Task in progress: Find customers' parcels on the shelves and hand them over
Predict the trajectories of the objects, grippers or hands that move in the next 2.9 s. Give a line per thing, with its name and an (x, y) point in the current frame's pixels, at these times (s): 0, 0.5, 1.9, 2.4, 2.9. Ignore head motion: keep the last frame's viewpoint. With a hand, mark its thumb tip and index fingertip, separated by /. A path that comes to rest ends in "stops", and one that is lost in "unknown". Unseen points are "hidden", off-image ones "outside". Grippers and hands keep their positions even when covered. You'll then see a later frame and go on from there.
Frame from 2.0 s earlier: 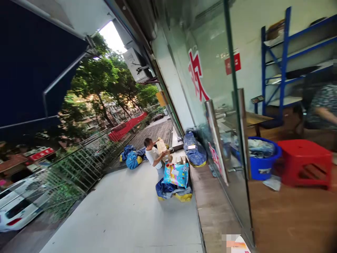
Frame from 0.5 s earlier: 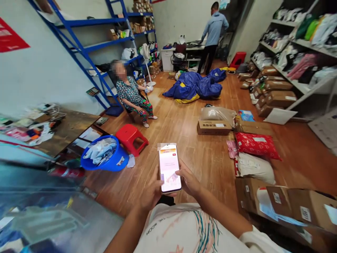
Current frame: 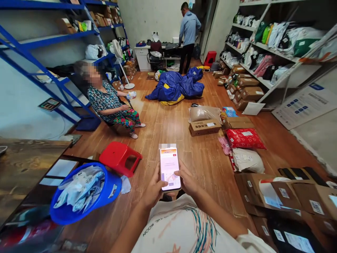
smartphone: (170, 168) (167, 121) (163, 68) (168, 59) (164, 55)
left hand: (168, 183)/(162, 161) (165, 126)/(161, 120) (161, 66)/(163, 70) (167, 57)/(167, 60) (162, 53)/(164, 56)
right hand: (175, 173)/(171, 160) (169, 122)/(168, 116) (167, 65)/(164, 67) unknown

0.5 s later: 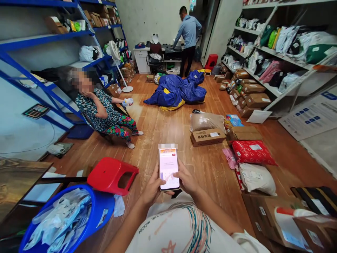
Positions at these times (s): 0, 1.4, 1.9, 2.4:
smartphone: (169, 168) (163, 76) (169, 65) (164, 60)
left hand: (166, 182)/(159, 160) (161, 74)/(163, 78) (167, 62)/(168, 66) (162, 57)/(164, 61)
right hand: (172, 175)/(171, 161) (168, 72)/(164, 75) unknown

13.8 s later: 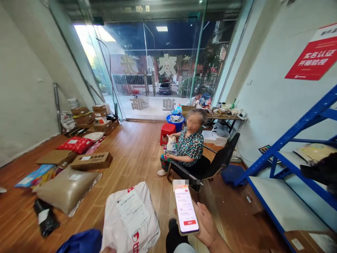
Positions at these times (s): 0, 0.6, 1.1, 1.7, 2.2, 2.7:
smartphone: (186, 209) (150, 120) (149, 105) (163, 99) (171, 96) (174, 94)
large white mailer bag with red logos: hidden hidden (139, 110) (158, 101) (168, 98) (173, 98)
right hand: (199, 203)/(185, 199) (153, 118)/(150, 119) (150, 103)/(151, 105) (162, 98)/(165, 99) (169, 95)/(173, 97) (172, 93)/(176, 95)

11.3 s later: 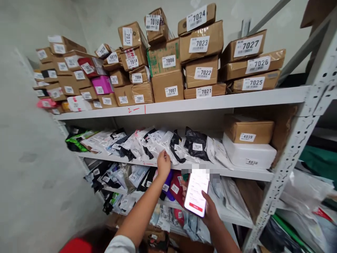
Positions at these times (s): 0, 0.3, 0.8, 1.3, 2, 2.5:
smartphone: (197, 193) (178, 168) (171, 167) (168, 164) (168, 164) (187, 208)
small white parcel with number label: hidden hidden (151, 139) (152, 140) (145, 137) (158, 181)
left hand: (167, 155)/(167, 149) (165, 160)/(170, 151) (160, 152)/(161, 144) (152, 148)/(152, 146) (144, 143)/(142, 139) (154, 191)/(148, 181)
right hand: (200, 190)/(189, 184) (177, 168)/(173, 162) (171, 167)/(168, 162) (166, 165)/(165, 158) (165, 165)/(165, 158) (189, 198)/(185, 199)

